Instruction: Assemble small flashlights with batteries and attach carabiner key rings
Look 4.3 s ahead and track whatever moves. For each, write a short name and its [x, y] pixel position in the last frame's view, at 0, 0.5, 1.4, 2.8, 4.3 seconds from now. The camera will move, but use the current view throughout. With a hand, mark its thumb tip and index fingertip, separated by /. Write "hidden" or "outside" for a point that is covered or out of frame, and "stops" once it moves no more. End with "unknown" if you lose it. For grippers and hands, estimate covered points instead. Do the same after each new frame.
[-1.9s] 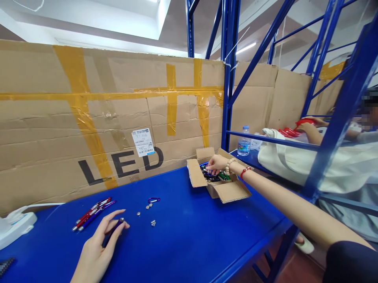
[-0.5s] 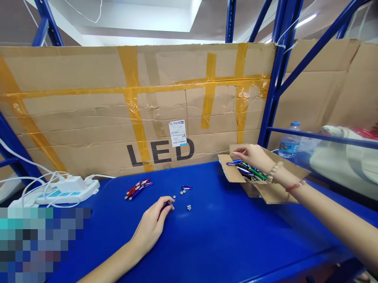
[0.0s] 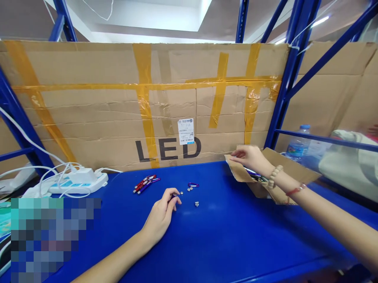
blue mini flashlight body: [172, 197] [173, 199] [180, 201] [179, 204] [183, 209]
small silver end cap: [230, 155] [177, 198] [183, 203] [185, 205] [187, 210]
left hand: [175, 196]/[179, 195] [177, 198]/[179, 198] [183, 204]/[185, 209] [182, 205]/[186, 203] [184, 209]/[187, 213]
right hand: [230, 158]/[231, 159] [181, 201]/[179, 198] [187, 200]/[185, 200] [188, 204]/[188, 203] [188, 209]/[190, 209]

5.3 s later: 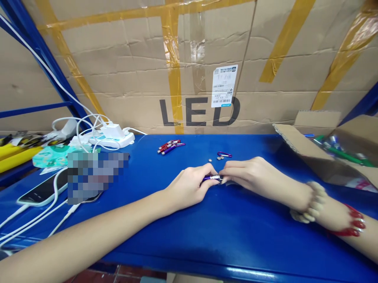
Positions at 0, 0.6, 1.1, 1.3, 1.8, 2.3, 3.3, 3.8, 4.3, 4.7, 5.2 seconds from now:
blue mini flashlight body: [210, 178] [211, 175] [208, 173] [203, 164] [204, 163] [204, 166] [204, 167] [203, 167] [205, 169] [205, 167] [207, 176]
small silver end cap: [220, 178] [219, 176] [246, 211] [246, 211] [246, 211] [218, 176] [219, 174] stops
left hand: [217, 180]/[219, 180] [216, 175]/[216, 180] [215, 173]/[211, 176] [211, 165]/[207, 171] [211, 163]/[208, 171] [214, 165]/[209, 175] [215, 167]/[211, 177] [214, 166]/[210, 177] [214, 167]/[211, 178] [214, 167]/[211, 178] [219, 176]/[211, 184]
right hand: [225, 175]/[223, 182] [224, 174]/[220, 179] [222, 172]/[219, 173] [225, 182]/[227, 179] [251, 240]/[228, 210] [224, 179]/[220, 181] [224, 176]/[216, 174] [223, 177]/[215, 173] [220, 176]/[219, 170] [222, 173]/[219, 171] [220, 171]/[217, 171]

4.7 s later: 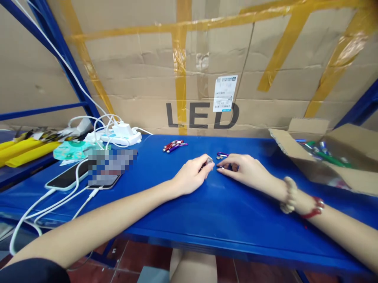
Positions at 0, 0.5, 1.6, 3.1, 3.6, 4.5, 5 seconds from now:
blue mini flashlight body: [206, 163] [208, 171] [209, 165] [212, 178] [215, 175] [212, 172] [210, 165]
small silver end cap: [218, 167] [217, 167] [220, 160] [221, 177] [220, 175] [217, 172] [217, 164]
left hand: [214, 163]/[211, 172] [218, 171]/[210, 177] [213, 165]/[211, 173] [217, 180]/[221, 183] [217, 178]/[220, 178] [214, 172]/[219, 176] [212, 166]/[221, 167]
right hand: [220, 169]/[218, 168] [219, 167]/[217, 168] [218, 158]/[218, 163] [218, 176]/[223, 183] [217, 177]/[224, 182] [216, 171]/[225, 184] [214, 165]/[220, 177]

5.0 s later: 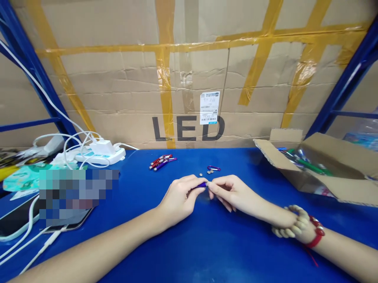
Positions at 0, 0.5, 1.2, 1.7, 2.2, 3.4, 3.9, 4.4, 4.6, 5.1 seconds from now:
blue mini flashlight body: [201, 185] [197, 183] [202, 189] [201, 193] [199, 186] [193, 173] [194, 175] [196, 180] stops
small silver end cap: [208, 184] [209, 182] [212, 189] [209, 192] [209, 184] hidden hidden hidden hidden hidden
small silver end cap: hidden hidden hidden hidden hidden hidden hidden hidden [221, 146] [212, 155]
left hand: [203, 186]/[212, 186] [203, 183]/[210, 183] [207, 191]/[210, 193] [204, 194]/[206, 198] [206, 187]/[210, 186] [205, 172]/[199, 171] [206, 175]/[202, 174] [204, 178]/[205, 177] [204, 180]/[204, 178] [202, 181]/[204, 179]
right hand: [205, 186]/[212, 198] [217, 184]/[210, 182] [217, 184]/[212, 188] [207, 194]/[210, 197] [208, 183]/[209, 187] [305, 145]/[304, 141] [295, 152]/[296, 146] unknown

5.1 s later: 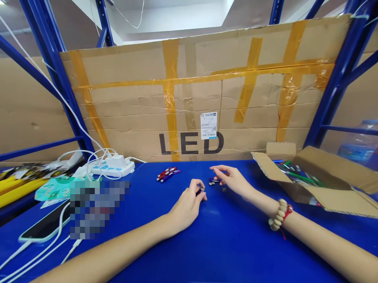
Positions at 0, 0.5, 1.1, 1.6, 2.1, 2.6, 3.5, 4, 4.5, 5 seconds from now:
blue mini flashlight body: [198, 191] [212, 192] [214, 186] [214, 186] [220, 196] [218, 189] [218, 192] stops
small silver end cap: [212, 168] [217, 169] [220, 171] [221, 181] [227, 193] [225, 186] [225, 191] [225, 194] [224, 191] [222, 191]
left hand: [203, 192]/[205, 190] [223, 190]/[218, 190] [224, 186]/[226, 188] [220, 186]/[224, 190] [223, 196]/[228, 201] [220, 191]/[228, 187] [220, 192]/[226, 197] stops
right hand: [213, 170]/[209, 169] [217, 171]/[215, 168] [219, 171]/[218, 172] [222, 181]/[221, 183] [226, 195]/[228, 195] [224, 187]/[231, 195] [228, 188]/[226, 191] [222, 196]/[224, 195] [223, 192]/[224, 191] [220, 192]/[226, 199]

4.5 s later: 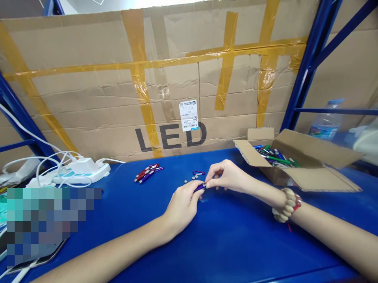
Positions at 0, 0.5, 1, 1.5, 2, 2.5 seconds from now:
blue mini flashlight body: [200, 187] [197, 188] [192, 184] [194, 190] stops
small silver end cap: [206, 185] [202, 185] [200, 179] [203, 188] stops
left hand: [202, 188]/[208, 191] [200, 190]/[206, 190] [199, 182]/[203, 181] [202, 190]/[202, 193] [196, 191]/[197, 195] [197, 192]/[200, 197]
right hand: [203, 186]/[206, 184] [199, 188]/[207, 193] [201, 182]/[202, 177] [202, 190]/[205, 189] [196, 186]/[202, 193] [196, 188]/[207, 196]

